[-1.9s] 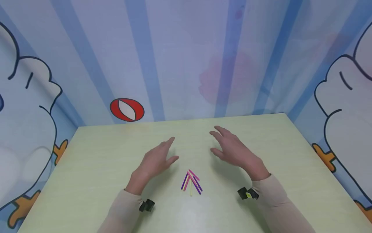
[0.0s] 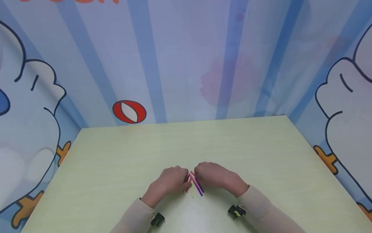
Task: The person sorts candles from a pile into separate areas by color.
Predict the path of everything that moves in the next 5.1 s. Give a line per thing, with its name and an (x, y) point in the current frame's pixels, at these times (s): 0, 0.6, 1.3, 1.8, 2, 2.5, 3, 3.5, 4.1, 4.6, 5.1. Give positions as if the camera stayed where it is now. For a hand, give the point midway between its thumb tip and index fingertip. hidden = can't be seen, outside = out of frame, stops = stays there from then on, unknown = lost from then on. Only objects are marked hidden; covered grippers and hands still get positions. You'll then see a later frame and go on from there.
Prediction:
pink candle: (194, 174) (193, 175) (194, 175) (194, 170) (192, 163) (190, 150) (191, 146) (189, 142) stops
right hand: (197, 174) (196, 172) (195, 172) (196, 168) (195, 162) (192, 150) (193, 146) (191, 142) stops

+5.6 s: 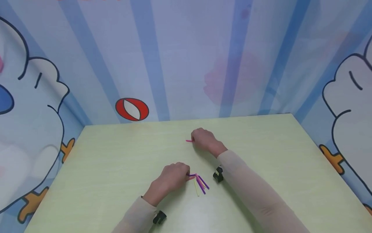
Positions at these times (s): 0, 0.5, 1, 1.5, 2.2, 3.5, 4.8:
right hand: (194, 140) (194, 140) (194, 140) (196, 140) (198, 148) (197, 171) (202, 180)

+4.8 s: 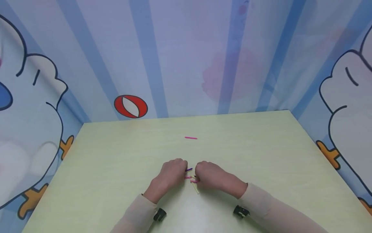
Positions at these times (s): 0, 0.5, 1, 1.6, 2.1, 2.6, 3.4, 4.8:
pink candle: (195, 182) (195, 179) (194, 177) (194, 169) (194, 154) (194, 147) (196, 143) (195, 140)
right hand: (200, 176) (200, 174) (197, 173) (198, 167) (197, 154) (196, 147) (198, 142) (196, 140)

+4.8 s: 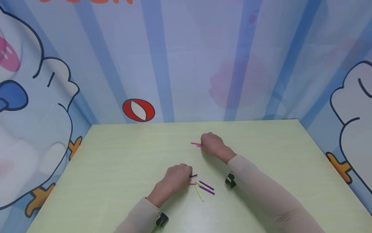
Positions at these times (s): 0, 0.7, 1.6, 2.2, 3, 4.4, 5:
right hand: (202, 145) (202, 144) (203, 144) (203, 148) (204, 166) (203, 184) (203, 182)

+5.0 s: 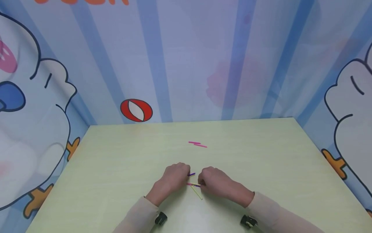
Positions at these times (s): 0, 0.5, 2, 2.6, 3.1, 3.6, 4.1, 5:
purple candle: (191, 174) (191, 174) (191, 174) (186, 171) (175, 170) (162, 172) (155, 173) (150, 175)
left hand: (185, 171) (186, 171) (187, 171) (182, 169) (172, 168) (161, 169) (154, 172) (151, 173)

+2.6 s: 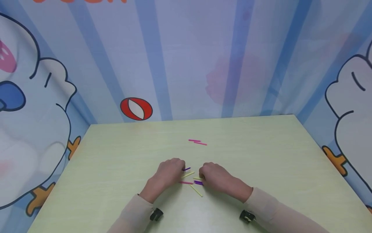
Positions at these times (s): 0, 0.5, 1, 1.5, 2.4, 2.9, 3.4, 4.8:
purple candle: (187, 169) (175, 168) (163, 170) (155, 171) (151, 173) (150, 173) (150, 174) hidden
left hand: (183, 167) (172, 166) (161, 168) (154, 170) (151, 172) (151, 172) (150, 172) (170, 167)

